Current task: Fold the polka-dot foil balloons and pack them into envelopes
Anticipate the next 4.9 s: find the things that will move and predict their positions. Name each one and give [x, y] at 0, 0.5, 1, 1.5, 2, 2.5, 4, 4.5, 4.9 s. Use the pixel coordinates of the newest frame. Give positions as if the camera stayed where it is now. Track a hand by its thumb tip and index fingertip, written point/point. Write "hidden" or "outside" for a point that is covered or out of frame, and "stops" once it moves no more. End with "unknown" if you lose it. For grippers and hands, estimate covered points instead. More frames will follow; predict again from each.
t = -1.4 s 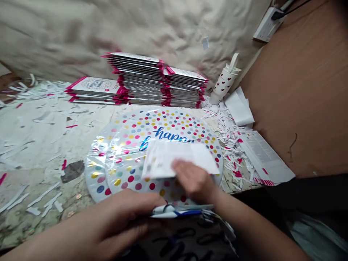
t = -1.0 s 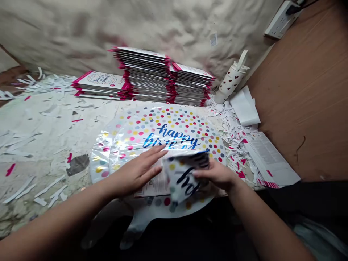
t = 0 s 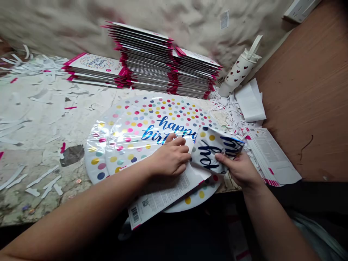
polka-dot foil birthday balloon: [216, 151] [203, 163] hidden hidden hidden hidden hidden hidden hidden
white and pink envelope: [166, 190] [166, 193] [167, 193] [202, 140] [188, 181] [177, 181] [166, 153] [166, 147] [171, 143]
left hand: [184, 163]/[183, 163] [186, 166]/[185, 165] [186, 160]/[187, 160] [178, 155]/[164, 114] [170, 164]/[164, 174] [172, 174]/[167, 198] [152, 192]/[159, 185] [159, 165]/[150, 158] [157, 174]/[154, 183]
right hand: [214, 157]/[213, 149] [196, 152]/[196, 154] [190, 158]/[192, 157] [203, 154]/[199, 138] [205, 129]/[201, 137] [176, 167]/[171, 169] [179, 187]/[171, 178] [180, 166]/[179, 161] [176, 171]/[164, 158]

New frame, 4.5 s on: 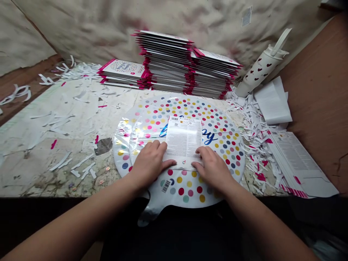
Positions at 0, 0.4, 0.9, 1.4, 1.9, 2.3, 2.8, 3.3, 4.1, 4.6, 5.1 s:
white and pink envelope: [183, 144] [189, 140] [183, 145] [184, 144] [180, 151] [191, 141] [114, 65] [120, 66] stops
polka-dot foil birthday balloon: [188, 149] [188, 149] [188, 149] [188, 149] [188, 149] [188, 149] [188, 149] [185, 131] [189, 141] [186, 140] [186, 118]
left hand: [175, 160]/[167, 154] [175, 168]/[171, 176] [172, 159]/[177, 160] [173, 158]/[174, 163] [167, 155]/[164, 146] [146, 155]/[154, 149] [121, 73]/[122, 73] [182, 160]/[182, 158] [149, 174]/[167, 164] [139, 169]/[163, 163] [136, 126]/[139, 133]
right hand: [195, 163]/[194, 158] [191, 168]/[180, 154] [195, 174]/[183, 167] [187, 176]/[181, 162] [216, 172]/[221, 170] [236, 113]/[219, 103] [233, 135]/[218, 132] [213, 191]/[198, 182] [202, 173]/[197, 178] [238, 174]/[228, 155] [241, 133]/[235, 136]

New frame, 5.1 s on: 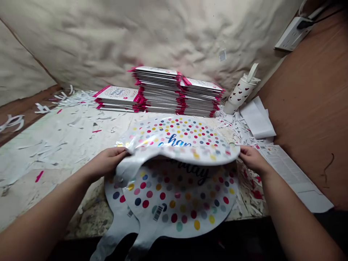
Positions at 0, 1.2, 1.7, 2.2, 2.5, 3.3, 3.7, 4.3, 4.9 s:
polka-dot foil birthday balloon: [178, 141] [174, 141] [153, 139] [150, 139] [151, 138] [173, 181] [171, 181] [172, 172] [167, 171]
left hand: [130, 151]/[133, 157] [186, 172]/[175, 152] unknown
right hand: [232, 151]/[228, 153] [210, 158]/[214, 147] [131, 175]/[126, 158] [139, 169]/[138, 160] [158, 145]/[154, 144] [199, 210]/[184, 203] [198, 208]/[185, 202] [204, 179]/[204, 186] [196, 162]/[197, 156]

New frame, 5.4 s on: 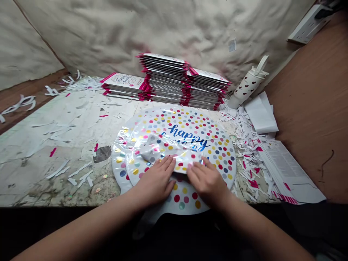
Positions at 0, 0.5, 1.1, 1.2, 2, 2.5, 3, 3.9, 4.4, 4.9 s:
polka-dot foil birthday balloon: [173, 157] [184, 189] [184, 162] [182, 161] [177, 155] [197, 215] [219, 160] [215, 159] [207, 160] hidden
white and pink envelope: [289, 172] [289, 172] [289, 172] [289, 172] [299, 169] [191, 162] [173, 171] [172, 183] [174, 185] [180, 172]
left hand: [172, 179]/[176, 162] [169, 191]/[187, 185] [175, 163]/[166, 171] [175, 163]/[167, 171] [171, 150]/[172, 146] [173, 204]/[192, 198] [163, 189]/[164, 178] [194, 164]/[196, 163] [196, 164]/[195, 165] [194, 153]/[192, 156]
right hand: [192, 177]/[186, 173] [200, 188]/[188, 181] [193, 154]/[193, 149] [186, 157]/[186, 146] [270, 157]/[281, 153] [193, 180]/[183, 171] [221, 161]/[220, 159] [216, 162]/[215, 160] [210, 155]/[213, 155] [210, 153]/[208, 144]

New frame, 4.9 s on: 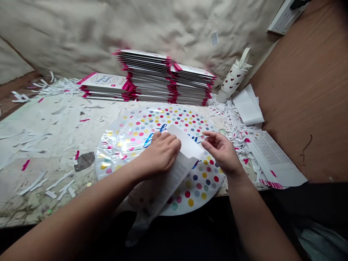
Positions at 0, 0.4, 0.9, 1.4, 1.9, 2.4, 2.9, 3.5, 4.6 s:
white and pink envelope: [163, 174] [178, 179] [175, 187] [180, 194] [182, 194] [177, 151] [160, 161] [165, 152] [169, 168]
left hand: [180, 153]/[178, 155] [173, 161]/[171, 147] [171, 174]/[165, 194] [174, 177]/[171, 193] [177, 178]/[173, 197] [165, 174]/[162, 159] [151, 194]/[159, 189] [148, 172]/[147, 167] [150, 163]/[152, 170]
right hand: [195, 151]/[193, 142] [195, 147]/[191, 141] [174, 168]/[168, 169] [178, 170]/[174, 173] [180, 172]/[179, 178] [185, 174]/[177, 153] [179, 192]/[170, 183] [173, 184]/[161, 172] [174, 185]/[170, 189]

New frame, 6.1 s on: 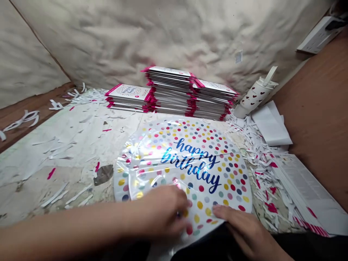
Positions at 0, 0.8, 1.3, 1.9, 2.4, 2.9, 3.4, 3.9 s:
polka-dot foil birthday balloon: [190, 168] [193, 170] [195, 171] [188, 170] [182, 144] [185, 145] [181, 142] [162, 142]
left hand: [188, 230]/[183, 226] [203, 229]/[192, 221] [153, 221]/[164, 185] [139, 203]/[158, 185] [163, 165]/[162, 150] [170, 177]/[168, 158] [201, 181]/[188, 156] [159, 183]/[166, 180]
right hand: [228, 226]/[212, 213] [205, 231]/[203, 232] [220, 217]/[217, 222] [247, 198]/[234, 186] [227, 138]/[231, 140] [217, 166]/[219, 152] [231, 142]/[238, 133] [157, 169]/[148, 153]

